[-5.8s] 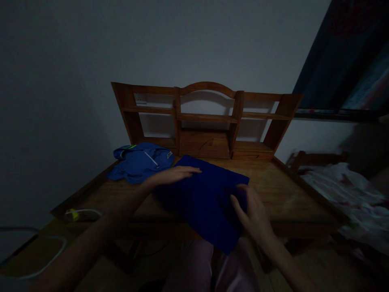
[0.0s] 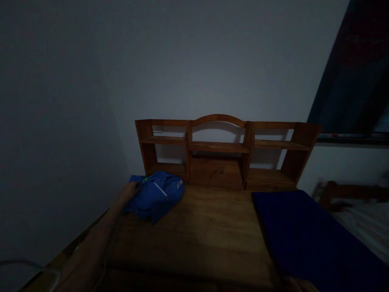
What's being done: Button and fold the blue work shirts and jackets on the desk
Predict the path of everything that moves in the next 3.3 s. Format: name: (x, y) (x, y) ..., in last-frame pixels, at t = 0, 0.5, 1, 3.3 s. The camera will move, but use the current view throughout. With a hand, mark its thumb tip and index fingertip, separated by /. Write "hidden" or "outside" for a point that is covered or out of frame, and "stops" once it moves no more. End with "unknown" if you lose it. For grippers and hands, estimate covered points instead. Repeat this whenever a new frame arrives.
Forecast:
blue work shirt with neon stripe: hidden (156, 188) (181, 223) (207, 216)

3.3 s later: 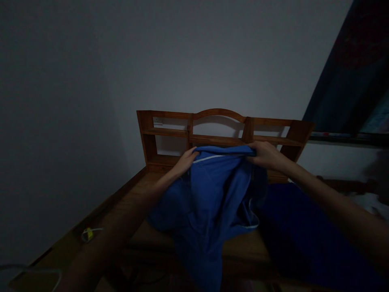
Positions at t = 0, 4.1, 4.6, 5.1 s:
blue work shirt with neon stripe: (210, 199) (232, 204) (217, 222) (213, 218)
left hand: (201, 150)/(204, 150) (197, 127)/(188, 125) (197, 179)/(194, 171) (188, 210)/(187, 206)

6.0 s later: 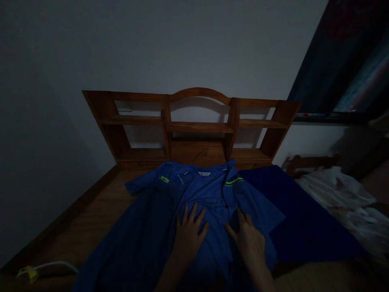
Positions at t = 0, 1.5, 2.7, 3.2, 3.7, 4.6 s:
blue work shirt with neon stripe: (198, 223) (190, 228) (216, 221) (204, 222) (204, 228) (204, 222)
right hand: (232, 221)/(240, 210) (256, 201)/(267, 189) (260, 177)/(267, 167) (252, 230)/(249, 212) (259, 229)/(261, 201) (220, 190)/(214, 181)

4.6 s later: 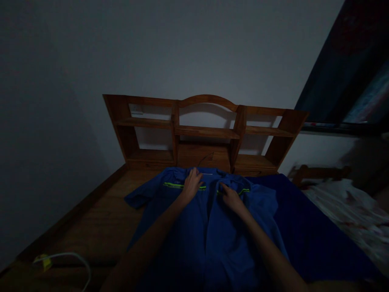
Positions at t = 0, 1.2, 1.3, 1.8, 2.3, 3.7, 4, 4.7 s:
left hand: (202, 181)/(202, 178) (205, 189)/(203, 188) (205, 189)/(203, 188) (204, 186)/(204, 187) (207, 188)/(208, 190) (206, 192)/(205, 195) unknown
right hand: (225, 195)/(219, 186) (211, 192)/(210, 196) (211, 192)/(210, 196) (212, 189)/(207, 187) (212, 187)/(211, 188) (211, 193)/(210, 190) (211, 190)/(211, 189) (212, 188)/(211, 190)

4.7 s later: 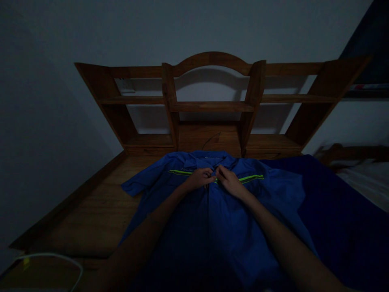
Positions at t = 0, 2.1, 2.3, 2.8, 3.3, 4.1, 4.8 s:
blue work shirt with neon stripe: (211, 219) (211, 204) (210, 204) (207, 207) (210, 212) stops
left hand: (216, 178)/(214, 178) (212, 164)/(211, 161) (211, 172)/(211, 167) (206, 186)/(208, 181) (214, 194)/(220, 179) (210, 186)/(213, 182) (208, 185)/(209, 187)

